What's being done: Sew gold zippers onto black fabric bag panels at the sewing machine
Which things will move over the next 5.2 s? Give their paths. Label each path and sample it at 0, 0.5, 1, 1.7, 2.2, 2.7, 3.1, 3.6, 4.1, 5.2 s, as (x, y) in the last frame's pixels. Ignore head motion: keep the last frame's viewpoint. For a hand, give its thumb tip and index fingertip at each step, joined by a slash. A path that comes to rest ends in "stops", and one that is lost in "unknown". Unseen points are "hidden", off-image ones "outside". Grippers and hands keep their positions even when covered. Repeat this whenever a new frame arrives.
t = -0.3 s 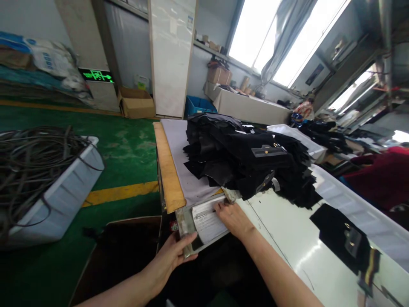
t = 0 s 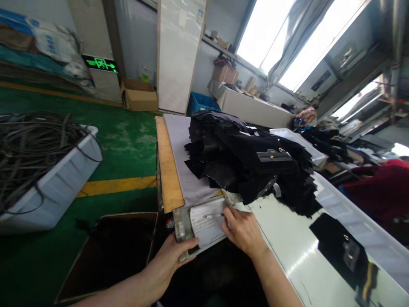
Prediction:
clear pen: (215, 215) (244, 225) (225, 219) (217, 226) (216, 225) (216, 224) (217, 224) (215, 223) (216, 224) hidden
left hand: (198, 236)/(194, 226) (202, 239)/(198, 229) (203, 240)/(199, 230) (202, 241)/(198, 229) (202, 241)/(199, 227) (201, 242)/(198, 229) (201, 243)/(198, 227) (201, 242)/(199, 227) (201, 243)/(198, 228) (200, 236)/(201, 222)
right hand: (226, 219)/(223, 219) (235, 223)/(228, 220) (211, 219)/(206, 229) (206, 224)/(205, 231) (204, 224)/(203, 231) (203, 224)/(204, 230) (205, 224)/(205, 230) (205, 224)/(205, 230) (205, 223)/(206, 229) (230, 254)/(226, 237)

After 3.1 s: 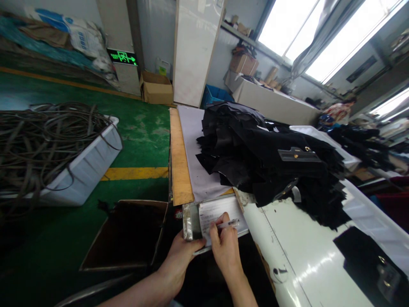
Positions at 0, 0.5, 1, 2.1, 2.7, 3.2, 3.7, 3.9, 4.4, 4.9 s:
black bag panel with gold zipper: (374, 266) (374, 266) (374, 266) (374, 266) (374, 266) (374, 266) (381, 272) (352, 267) outside outside
right hand: (215, 222)/(214, 228) (214, 222)/(214, 228) (215, 221)/(215, 227) (240, 258)/(236, 240) unknown

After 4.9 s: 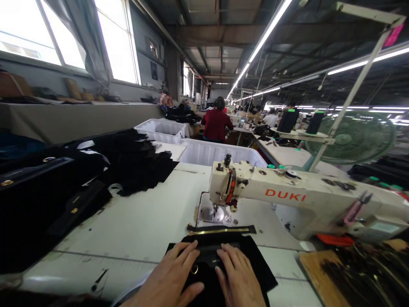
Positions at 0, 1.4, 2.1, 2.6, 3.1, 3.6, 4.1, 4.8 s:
black bag panel with gold zipper: (219, 264) (250, 227) (250, 232) (250, 236) (248, 245) (248, 249) (244, 239) (245, 241)
black bag panel with strap: hidden (163, 168) (158, 177) (156, 210) (190, 231) (191, 233) (189, 229) (191, 226)
left hand: (203, 289)/(208, 256) (169, 178)/(167, 170) (163, 173)/(160, 169) (170, 194)/(168, 198) (216, 245)/(220, 227) (213, 239)/(223, 224) (213, 237)/(219, 219) (214, 239)/(222, 222)
right hand: (222, 264)/(221, 250) (230, 233)/(226, 220) unknown

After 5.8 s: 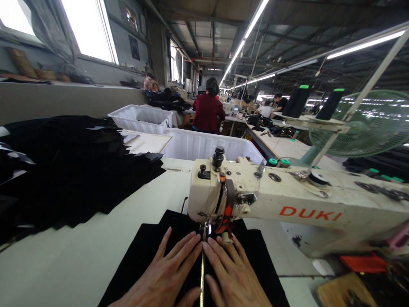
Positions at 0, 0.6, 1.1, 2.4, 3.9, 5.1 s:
black bag panel with gold zipper: (240, 266) (239, 266) (241, 262) (253, 306) outside (242, 260)
black bag panel with strap: (157, 260) (157, 260) (158, 259) outside outside (158, 250)
left hand: (196, 282)/(208, 246) (194, 287)/(207, 249) (196, 280)/(209, 243) outside outside outside/(207, 295)
right hand: (214, 269)/(203, 245) (215, 269)/(203, 246) (210, 262)/(203, 240) outside outside (201, 289)/(199, 289)

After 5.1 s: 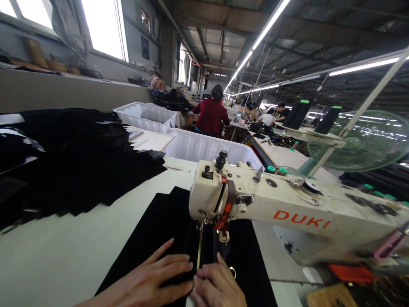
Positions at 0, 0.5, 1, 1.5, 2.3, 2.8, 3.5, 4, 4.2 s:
black bag panel with gold zipper: (235, 260) (233, 238) (233, 236) (233, 235) (231, 234) stops
black bag panel with strap: (157, 243) (164, 225) (167, 218) (165, 218) (164, 218) (165, 218) (164, 218) (167, 212) (166, 212)
left hand: (166, 303)/(201, 288) (174, 289)/(200, 252) (183, 258)/(205, 239) (183, 252)/(202, 243) (186, 258)/(200, 244) (182, 255)/(201, 244) (180, 251)/(202, 246) (184, 245)/(202, 238) (181, 245)/(202, 236)
right hand: (194, 284)/(193, 284) (201, 254)/(195, 256) (206, 247)/(201, 233) (205, 242)/(202, 238) (208, 240)/(206, 229) (212, 239)/(212, 226) (207, 246)/(197, 238) (207, 248)/(196, 238) (204, 248)/(195, 237)

